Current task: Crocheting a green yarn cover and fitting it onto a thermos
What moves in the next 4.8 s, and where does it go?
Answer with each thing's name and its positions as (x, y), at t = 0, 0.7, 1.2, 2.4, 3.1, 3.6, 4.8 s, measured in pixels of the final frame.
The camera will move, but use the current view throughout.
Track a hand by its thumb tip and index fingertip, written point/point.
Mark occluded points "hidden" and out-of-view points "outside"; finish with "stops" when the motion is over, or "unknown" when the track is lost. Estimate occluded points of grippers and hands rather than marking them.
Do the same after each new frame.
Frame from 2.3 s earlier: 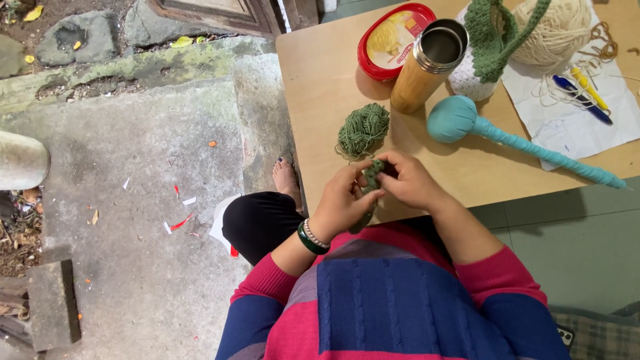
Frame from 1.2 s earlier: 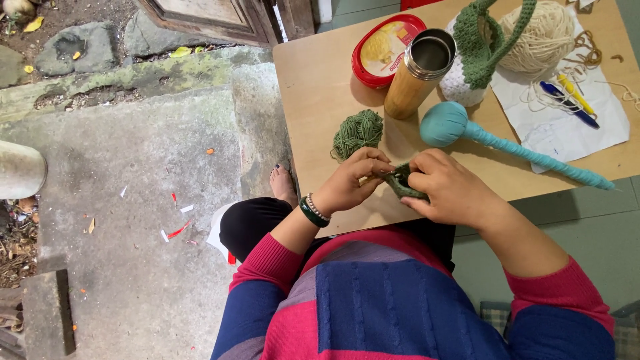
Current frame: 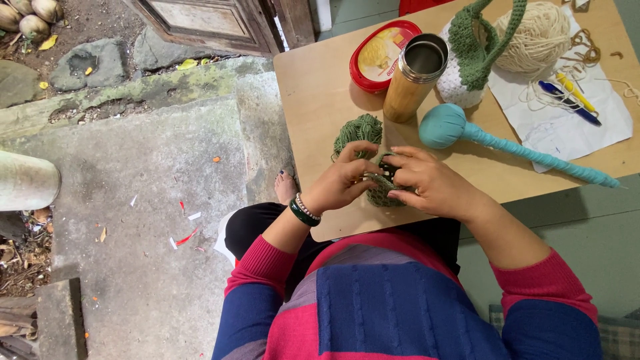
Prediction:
bamboo thermos with steel rim: (412, 81) (416, 82) (431, 137) (414, 151) (448, 170) (463, 165) (429, 177)
green crocheted thermos cover: (385, 182) (384, 184) (381, 199) (368, 201) (374, 202) (372, 171) (367, 165)
yellow crochet hook: hidden hidden hidden hidden (342, 199) hidden (383, 216)
left hand: (376, 181)/(382, 169) (376, 192)/(373, 184) (368, 190)/(365, 184) (361, 181)/(364, 148) (372, 176)/(367, 164) (362, 162)/(360, 157) (357, 165)/(358, 166)
right hand: (386, 198)/(398, 186) (409, 88)/(439, 80) (475, 122)/(493, 118) (391, 177)/(409, 126) (479, 166)/(444, 153) (500, 159)/(459, 140) (404, 198)/(444, 146)

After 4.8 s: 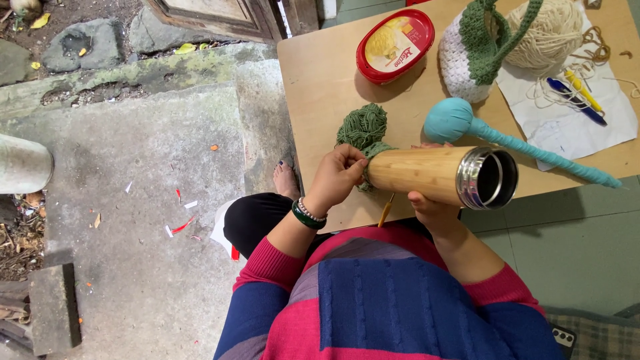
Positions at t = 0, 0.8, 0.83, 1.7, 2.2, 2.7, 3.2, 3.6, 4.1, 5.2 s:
bamboo thermos with steel rim: (436, 175) (432, 154) (432, 152) (411, 154) (374, 165) (383, 189) (381, 169) (378, 165) (383, 169) (417, 145)
green crocheted thermos cover: (372, 160) (374, 175) (375, 175) (372, 177) (360, 176) (360, 179) (358, 183) (369, 189) hidden (403, 171)
left hand: (363, 160)/(364, 161) (385, 199)/(392, 144) (388, 202)/(392, 145) (395, 190)/(378, 120) (387, 191)/(363, 117) (372, 217)/(354, 139) (392, 201)/(374, 137) (393, 195)/(367, 144) (386, 210)/(369, 149) (392, 165)/(388, 125)
right hand: (410, 195)/(453, 143) (406, 173)/(436, 135) (405, 172)/(434, 135) (386, 177)/(401, 140) (375, 181)/(367, 148) (426, 221)/(426, 130) (389, 189)/(395, 158) (387, 187)/(390, 158) (396, 188)/(403, 144) (421, 163)/(424, 127)

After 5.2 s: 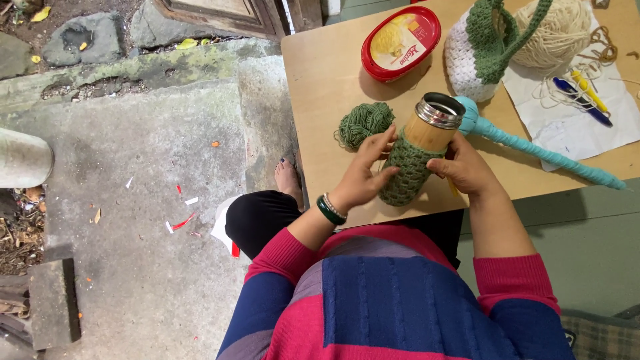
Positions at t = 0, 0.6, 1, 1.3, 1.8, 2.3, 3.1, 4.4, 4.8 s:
bamboo thermos with steel rim: (421, 146) (390, 164) (395, 156) (402, 163) (377, 184) (371, 189) (368, 191) (391, 173) (386, 151)
green crocheted thermos cover: (407, 172) (382, 195) (378, 193) (387, 187) (366, 188) (347, 189) hidden (381, 197) (378, 173)
yellow crochet hook: hidden hidden hidden hidden (406, 175) (408, 189) (408, 196) (421, 180) (423, 183)
left hand: (396, 166)/(393, 126) (404, 181)/(408, 112) (410, 187)/(413, 142) (402, 221)/(418, 142) (380, 215)/(368, 159) (340, 203)/(340, 185) (364, 217)/(350, 162) (403, 213)/(357, 154) (391, 198)/(357, 127)
right hand: (425, 164)/(428, 128) (393, 172)/(396, 120) (393, 186)/(404, 119) (390, 196)/(405, 131) (384, 209)/(387, 144) (394, 212)/(389, 162) (386, 210)/(387, 173) (404, 193)/(403, 156) (416, 176)/(416, 141)

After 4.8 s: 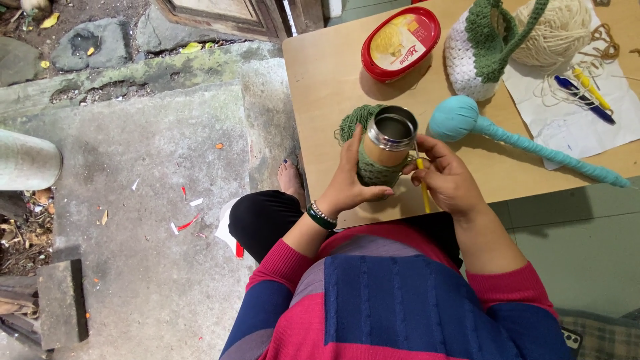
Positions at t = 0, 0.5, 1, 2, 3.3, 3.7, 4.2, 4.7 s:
bamboo thermos with steel rim: (385, 148) (364, 151) (379, 146) (378, 136) (377, 157) (375, 158) (380, 157) (391, 154)
green crocheted thermos cover: (378, 170) (363, 178) (377, 170) (375, 151) (374, 169) (372, 173) (380, 170) (382, 181)
yellow crochet hook: (423, 180) (402, 168) (408, 149) (410, 125) hidden hidden hidden hidden
left hand: (391, 195)/(357, 124) (359, 174)/(354, 124) (371, 148)/(372, 111) (367, 144)/(375, 117) (372, 144)/(370, 142) (365, 151)/(382, 162) (380, 160)/(377, 158) (395, 188)/(376, 126)
right hand: (416, 173)/(416, 138) (398, 173)/(388, 151) (364, 172)/(409, 92) (385, 119)/(404, 75) (384, 154)/(408, 111) (369, 148)/(387, 115) (369, 148)/(389, 107) (395, 179)/(439, 101)

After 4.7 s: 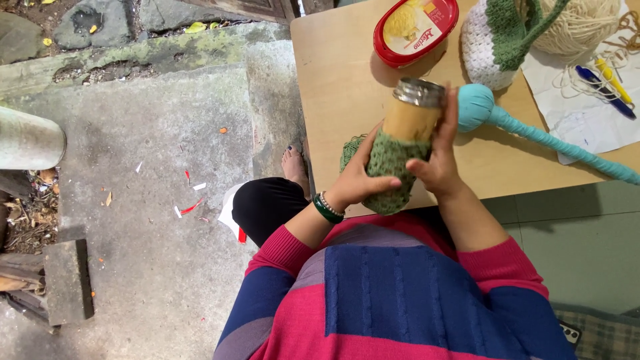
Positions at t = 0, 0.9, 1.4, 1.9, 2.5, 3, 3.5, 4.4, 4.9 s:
bamboo thermos with steel rim: (403, 144) (359, 162) (368, 135) (388, 117) (382, 139) (376, 140) (403, 132) (420, 130) (425, 112)
green crocheted thermos cover: (393, 172) (368, 195) (374, 167) (390, 154) (381, 168) (376, 169) (397, 163) (415, 159) (413, 139)
left hand: (406, 180)/(388, 114) (360, 206)/(387, 127) (386, 160)/(359, 103) (377, 189)/(368, 108) (378, 155)/(366, 98) (396, 154)/(360, 89) (379, 146)/(371, 129) (364, 142)/(370, 132) (389, 179)/(377, 138)
right hand: (407, 170)/(457, 89) (373, 244)/(402, 147) (361, 208)/(409, 152) (361, 185)/(425, 140) (376, 184)/(408, 113) (378, 192)/(404, 118) (374, 176)/(438, 102) (420, 151)/(444, 89) (413, 137)/(456, 84)

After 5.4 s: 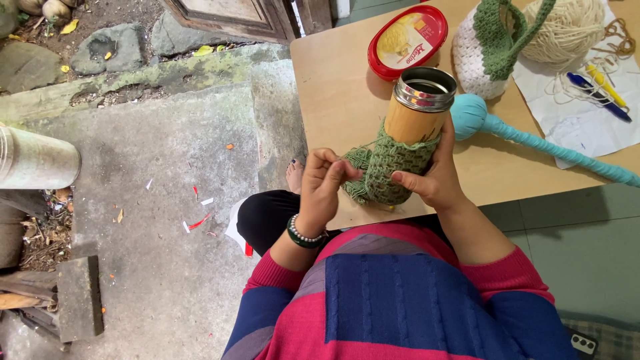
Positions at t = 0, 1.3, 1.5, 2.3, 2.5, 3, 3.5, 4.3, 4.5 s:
bamboo thermos with steel rim: (409, 135) (409, 139) (391, 144) (394, 114) (376, 116) (352, 146) (367, 132) (394, 137) (390, 138)
green crocheted thermos cover: (399, 166) (404, 168) (392, 170) (393, 148) (373, 143) (356, 178) (370, 160) (391, 167) (388, 169)
left hand: (338, 163)/(335, 161) (369, 172)/(354, 121) (392, 159)/(387, 127) (395, 182)/(362, 128) (395, 172)/(342, 110) (337, 167)/(363, 126) (377, 166)/(344, 110) (380, 172)/(360, 125) (387, 179)/(374, 130)
right hand: (384, 178)/(438, 101) (387, 166)/(442, 105) (374, 181)/(437, 113) (371, 178)/(423, 123) (362, 194)/(400, 147) (364, 220)/(383, 155) (358, 202)/(400, 144) (383, 203)/(381, 145) (397, 204)/(381, 150)

